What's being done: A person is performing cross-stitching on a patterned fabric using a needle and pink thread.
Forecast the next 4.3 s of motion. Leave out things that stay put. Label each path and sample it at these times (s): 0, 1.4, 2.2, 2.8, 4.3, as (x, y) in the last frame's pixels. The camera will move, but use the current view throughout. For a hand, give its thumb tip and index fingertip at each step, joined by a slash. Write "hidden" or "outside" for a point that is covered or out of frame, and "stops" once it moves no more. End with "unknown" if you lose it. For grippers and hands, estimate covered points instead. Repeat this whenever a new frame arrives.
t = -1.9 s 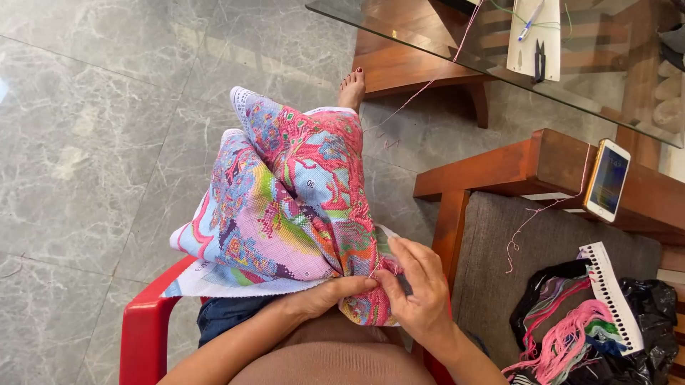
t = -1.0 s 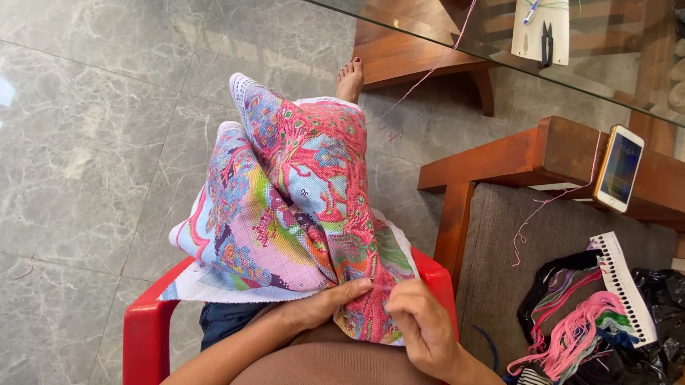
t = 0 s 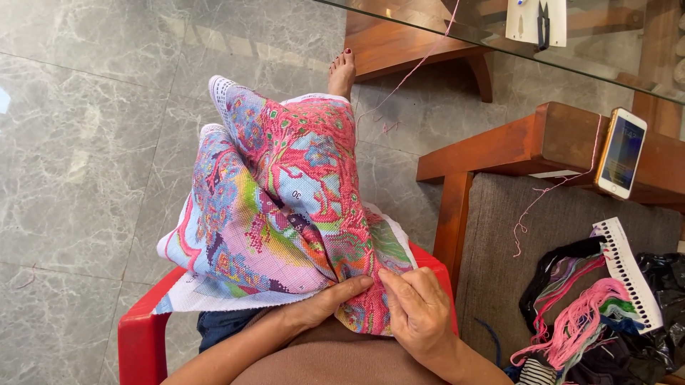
colorful cross-stitch fabric: (289, 212) (293, 210) (285, 219) (280, 218) (275, 218)
needle with pink thread: (378, 271) (370, 267) (348, 285) (353, 245) (333, 280)
left hand: (371, 277)/(388, 270) (367, 265)/(379, 263) (349, 293)/(362, 282) (340, 299)/(363, 296) (330, 291)/(354, 281)
right hand: (387, 282)/(384, 271) (380, 278)/(376, 269) (352, 284)/(350, 278) (363, 218)/(364, 223) (351, 280)/(336, 277)

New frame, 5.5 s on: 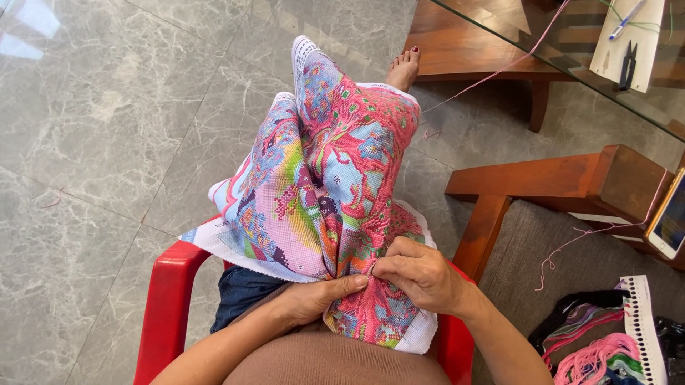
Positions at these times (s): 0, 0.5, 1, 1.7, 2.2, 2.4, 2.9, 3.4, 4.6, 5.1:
colorful cross-stitch fabric: (323, 196) (330, 197) (330, 202) (337, 198) (336, 199) (335, 198) (337, 197) (337, 197) (312, 202) (314, 199)
needle with pink thread: (371, 272) (387, 273) (387, 318) (416, 273) (416, 272) (416, 270) (408, 267) (397, 271) (379, 238) (355, 269)
left hand: (365, 279)/(386, 273) (380, 285)/(398, 280) (388, 287)/(396, 296) (398, 274)/(415, 265) (399, 272)/(411, 266) (400, 269)/(413, 261) (398, 266)/(410, 267) (387, 268)/(403, 265) (342, 288)/(355, 268) (339, 278)/(357, 259)
right hand: (380, 273)/(373, 269) (391, 291)/(384, 278) (387, 366)/(373, 361) (424, 286)/(423, 275) (429, 283)/(422, 271) (430, 281)/(423, 270) (416, 282)/(417, 271) (400, 277)/(406, 270) (396, 202)/(391, 205) (375, 273)/(360, 268)

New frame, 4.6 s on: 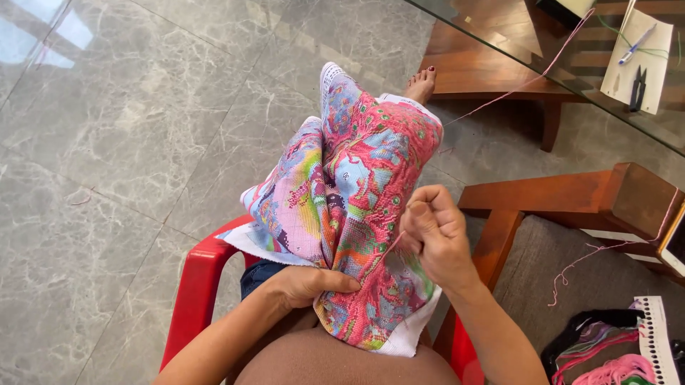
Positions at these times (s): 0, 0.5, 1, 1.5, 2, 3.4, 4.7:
needle with pink thread: (399, 237) (375, 267) (375, 266) (373, 265) (373, 267) (391, 301) (378, 274)
right hand: (417, 205)/(411, 208) (395, 271)/(381, 266) (389, 269)/(378, 264) (386, 266)/(376, 265) (381, 266)/(375, 265) (400, 320)/(389, 319) (388, 288)/(383, 276)

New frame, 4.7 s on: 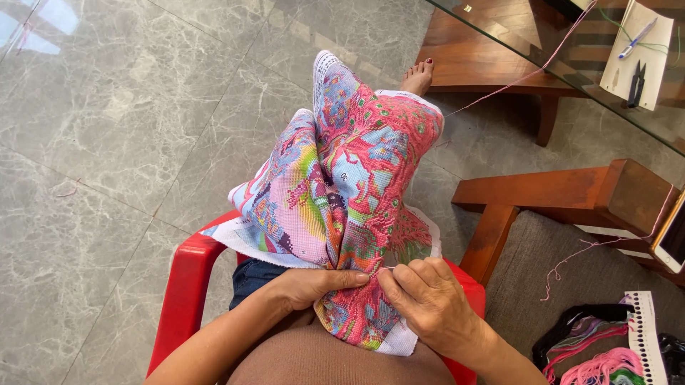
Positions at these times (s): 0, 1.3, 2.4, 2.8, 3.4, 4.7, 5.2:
needle with pink thread: (378, 269) (380, 267) (373, 267) (373, 267) (384, 267) (417, 257) (411, 250)
left hand: (366, 277)/(381, 264) (361, 277)/(382, 274) (357, 264)/(372, 250) (362, 269)/(376, 252) (375, 280)/(386, 264) (380, 289)/(394, 280) (379, 292)/(395, 271)
right hand: (388, 284)/(382, 272) (402, 272)/(386, 265) (387, 263)/(377, 266) (384, 266)/(376, 268) (388, 267)/(388, 262) (441, 238)/(434, 242) (429, 227)/(423, 232)

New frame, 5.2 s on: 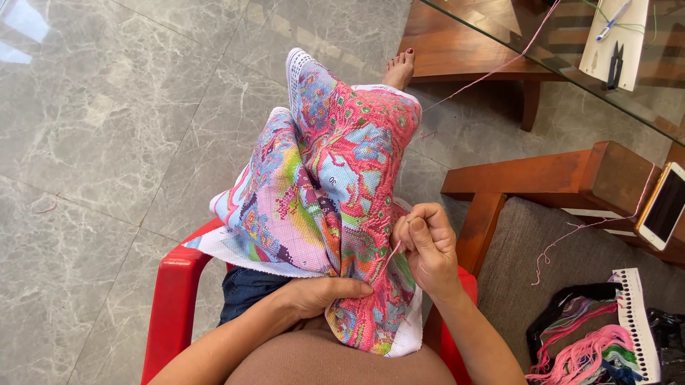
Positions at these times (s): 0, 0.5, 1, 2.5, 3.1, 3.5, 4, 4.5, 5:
colorful cross-stitch fabric: (323, 199) (324, 201) (344, 196) (347, 194) (347, 194) (345, 194) (348, 193) (344, 192) (342, 194)
needle with pink thread: (398, 246) (438, 265) (453, 272) (439, 258) (438, 258) (439, 258) (436, 257) (425, 258) (419, 259)
left hand: (370, 289)/(385, 267) (400, 271)/(411, 258) (419, 269)/(426, 260) (421, 260)/(434, 253) (421, 261)/(433, 253) (420, 260)/(432, 253) (418, 255)/(428, 248) (411, 254)/(416, 255) (409, 258)/(424, 256)
right hand: (415, 222)/(409, 227) (471, 255)/(462, 256) (468, 288)/(461, 282) (441, 268)/(448, 260) (442, 268)/(445, 259) (444, 268)/(446, 258) (442, 266)/(444, 260) (431, 270)/(431, 262) (417, 267)/(427, 261)

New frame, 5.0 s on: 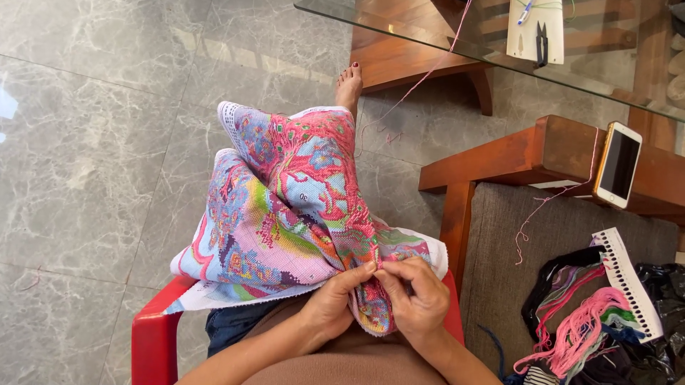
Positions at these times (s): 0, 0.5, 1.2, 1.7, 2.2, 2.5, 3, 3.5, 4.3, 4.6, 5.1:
needle with pink thread: (378, 265) (377, 267) (376, 249) (373, 300) (385, 276) (391, 266) (391, 262) (391, 260) (384, 265) stops
left hand: (373, 266)/(390, 260) (376, 279)/(380, 246) (374, 281)/(380, 261) (373, 273)/(383, 274) (381, 258)/(397, 252) (380, 260)/(395, 249) (380, 261)/(394, 250) (379, 261)/(392, 251) (375, 264)/(387, 258) (374, 264)/(382, 262) (375, 265)/(388, 252)
right hand: (377, 273)/(385, 266) (381, 282)/(376, 253) (377, 236)/(380, 244) (375, 315)/(371, 313) (396, 288)/(386, 283) (399, 271)/(398, 262) (399, 269)/(397, 262) (399, 267)/(396, 262) (391, 268)/(391, 265) (390, 268)/(390, 266) (381, 266)/(385, 257)

